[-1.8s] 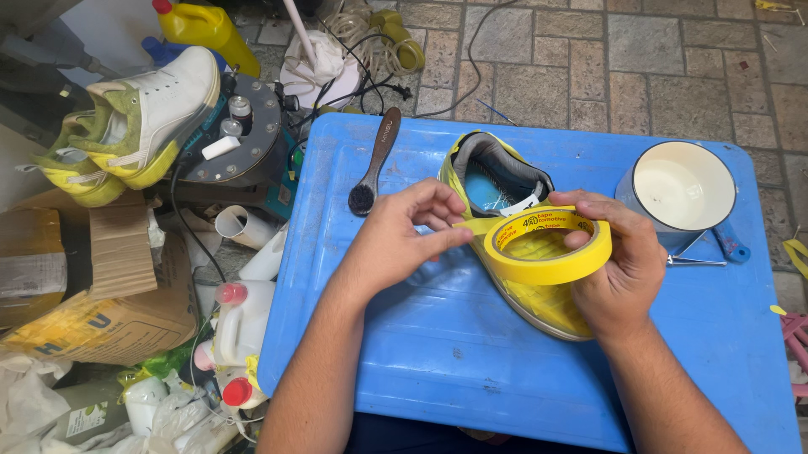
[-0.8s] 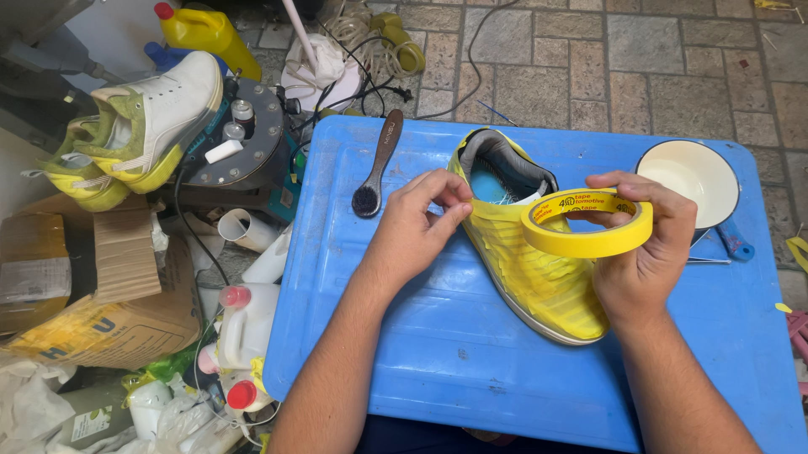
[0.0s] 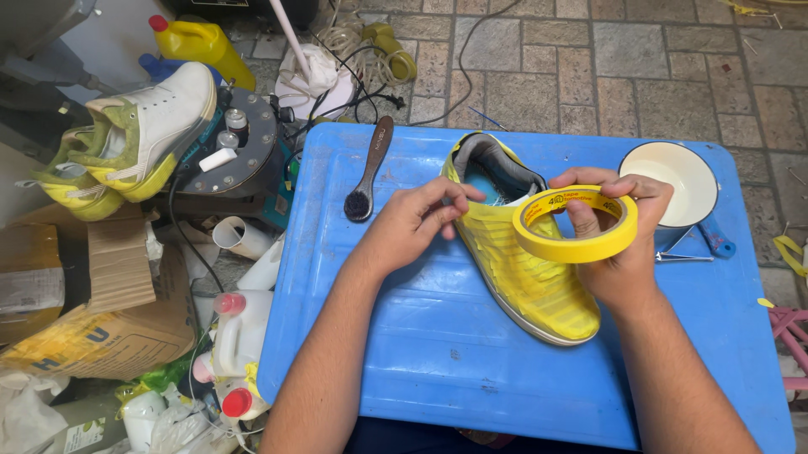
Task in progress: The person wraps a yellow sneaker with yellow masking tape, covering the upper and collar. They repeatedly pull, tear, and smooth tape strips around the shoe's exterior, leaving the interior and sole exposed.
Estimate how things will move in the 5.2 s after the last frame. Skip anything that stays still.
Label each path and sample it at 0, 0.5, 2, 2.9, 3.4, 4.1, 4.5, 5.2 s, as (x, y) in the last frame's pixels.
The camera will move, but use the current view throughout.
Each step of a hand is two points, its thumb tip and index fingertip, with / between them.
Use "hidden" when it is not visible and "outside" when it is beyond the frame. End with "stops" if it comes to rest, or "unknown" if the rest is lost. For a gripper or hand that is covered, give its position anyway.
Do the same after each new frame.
yellow tape-covered sneaker: (519, 242) (521, 252) (509, 260) (492, 267) (486, 267) (452, 274) stops
yellow masking tape roll: (574, 223) (580, 234) (586, 228) (577, 225) (570, 217) (527, 247) (533, 237) (527, 228)
left hand: (454, 213)/(458, 207) (471, 217)/(485, 196) (509, 242)/(498, 226) (504, 253)/(494, 227) (507, 250)/(494, 215) (462, 253)/(454, 233) (468, 257)/(463, 237) (484, 248)/(465, 237)
right hand: (568, 204)/(609, 198) (577, 205)/(619, 200) (607, 208)/(622, 195) (582, 201)/(612, 201) (582, 197)/(607, 200) (553, 276)/(553, 262) (554, 271)/(562, 247) (545, 258)/(552, 240)

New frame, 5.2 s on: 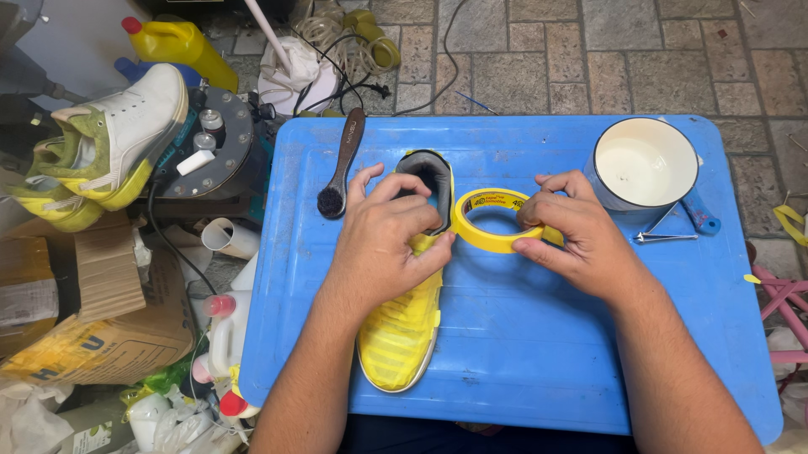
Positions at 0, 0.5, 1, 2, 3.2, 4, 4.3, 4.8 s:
yellow tape-covered sneaker: (407, 272) (423, 272) (443, 275) (461, 275) stops
yellow masking tape roll: (497, 219) (503, 220) (510, 213) (518, 203) (506, 188) (508, 188) (509, 188) (517, 184)
small blade with yellow taped handle: (552, 235) hidden hidden (558, 226) (484, 220) (483, 222) (482, 223) (480, 239)
left hand: (451, 243)/(431, 233) (456, 237)/(431, 225) (460, 223)/(436, 215) (477, 222)/(480, 203) (480, 213)/(476, 193) (482, 213)/(481, 197) stops
right hand: (515, 249)/(523, 231) (507, 245)/(520, 234) (497, 239)/(516, 229) (549, 240)/(557, 217) (468, 240)/(478, 218) (468, 242)/(473, 222) (471, 244)/(475, 222) (468, 255)/(472, 235)

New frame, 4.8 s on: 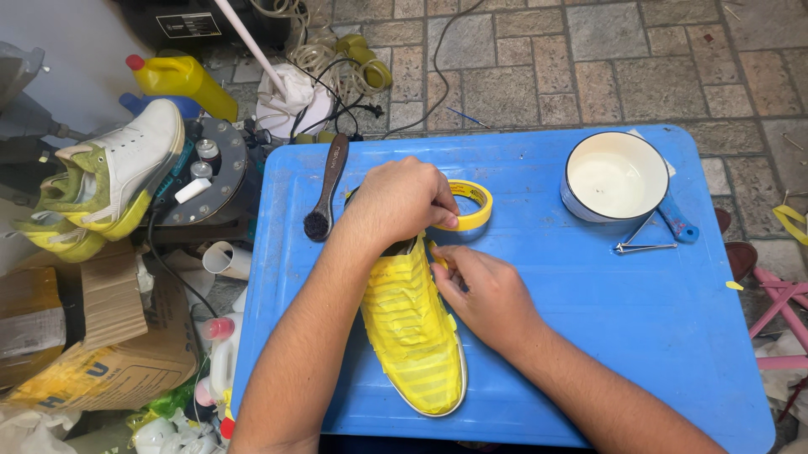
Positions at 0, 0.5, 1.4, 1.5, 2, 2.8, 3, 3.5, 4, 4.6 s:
yellow tape-covered sneaker: (407, 299) (404, 309) (366, 318) (367, 319) (375, 300) (379, 298) (377, 297) (377, 294) (377, 297) (403, 309)
yellow masking tape roll: (462, 206) (511, 229) stops
small blade with yellow taped handle: (439, 257) (467, 263) (478, 271) (478, 271) hidden hidden hidden hidden hidden hidden
left hand: (450, 227)/(451, 213) (428, 213)/(385, 190) (378, 236)/(380, 215) (382, 275)/(375, 222) (431, 322)/(398, 220) (454, 306)/(394, 205) (448, 320)/(393, 205) (411, 310)/(404, 295) (398, 297)/(400, 280) (391, 261)/(395, 245)
right hand: (435, 272)/(438, 252) (463, 279)/(478, 269) (506, 244)/(510, 233) (489, 268)/(492, 258) (475, 270)/(468, 197) (454, 307)/(459, 206) (452, 307)/(462, 203) (438, 314)/(439, 291) (426, 312)/(424, 292) (466, 261)/(457, 251)

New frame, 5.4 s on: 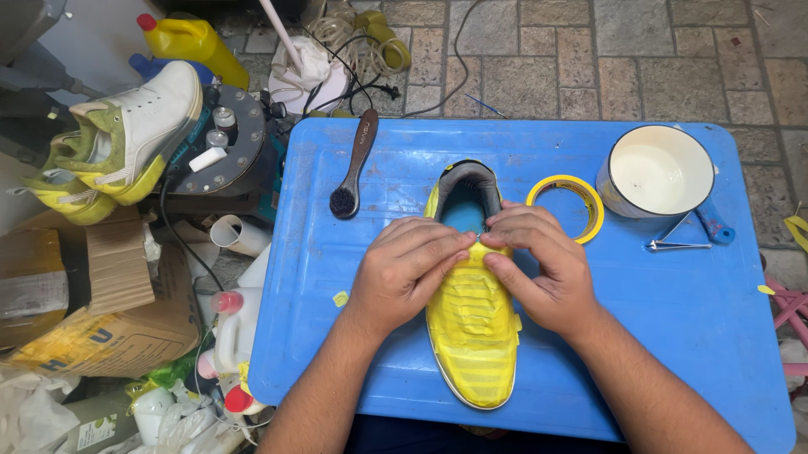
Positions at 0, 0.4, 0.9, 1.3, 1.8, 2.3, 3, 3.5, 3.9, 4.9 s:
yellow tape-covered sneaker: (471, 284) (470, 286) (470, 288) (471, 287) (470, 286) (470, 281) (473, 280) (471, 266) (475, 268) (483, 268)
yellow masking tape roll: (564, 209) (564, 209) (564, 209) (564, 209) (564, 209) (566, 199) (591, 169) (623, 196) (624, 336) (603, 360)
left hand: (464, 258)/(470, 236) (448, 252)/(455, 231) (457, 252)/(459, 248) (459, 255)/(459, 251) (430, 234)/(435, 205) (437, 189)/(442, 156) (500, 332)/(447, 203) (443, 303)/(456, 202) (565, 353)/(563, 326) (494, 289)/(484, 285)
right hand: (488, 259)/(489, 242) (491, 258)/(488, 243) (502, 248)/(484, 237) (504, 250)/(490, 236) (545, 241)/(532, 223) (547, 239)/(546, 214) (576, 209)/(581, 178) (597, 240)/(603, 201) (575, 381)/(591, 342) (570, 374)/(590, 345)

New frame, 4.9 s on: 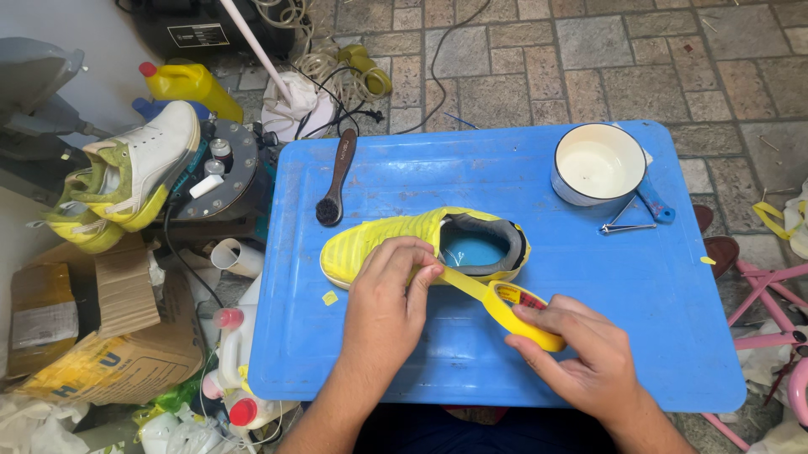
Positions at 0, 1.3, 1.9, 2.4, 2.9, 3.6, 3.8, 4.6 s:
yellow masking tape roll: (524, 315) (522, 312) (512, 315) (559, 299) (562, 294) (566, 277) (581, 271) (576, 247)
left hand: (435, 266)/(427, 264) (455, 284)/(470, 255) (467, 284)/(472, 256) (470, 282)/(471, 255) (473, 280)/(482, 252) (501, 274)/(494, 247) (495, 280)/(494, 255) (509, 286)/(492, 262)
right hand: (512, 339)/(525, 311) (486, 331)/(499, 306) (510, 356)/(520, 316) (531, 338)/(535, 317) (524, 330)/(528, 314) (529, 318)/(530, 301) (540, 311)/(550, 297) (548, 292)/(559, 267)

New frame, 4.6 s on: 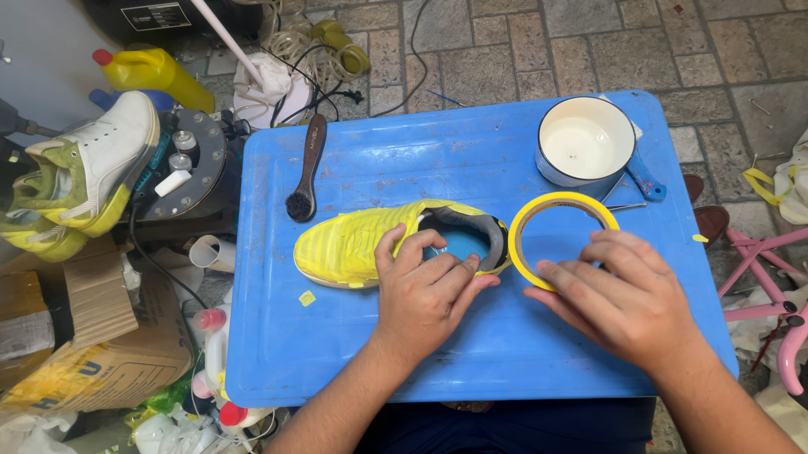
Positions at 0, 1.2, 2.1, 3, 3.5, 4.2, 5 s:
yellow masking tape roll: (563, 242) (535, 252) (521, 260) (495, 281) (479, 264) (463, 261) (477, 264)
left hand: (495, 284)/(476, 259) (471, 327)/(441, 308) (469, 349)/(447, 333) (444, 351)/(417, 342) (409, 347)/(381, 341) (389, 339)/(367, 327) (414, 309)/(405, 290)
right hand: (535, 289)/(546, 264) (529, 301)/(567, 282) (518, 305)/(527, 295) (509, 327)/(519, 302) (495, 311)/(502, 293) (462, 308)/(470, 299) (457, 297)/(462, 302)

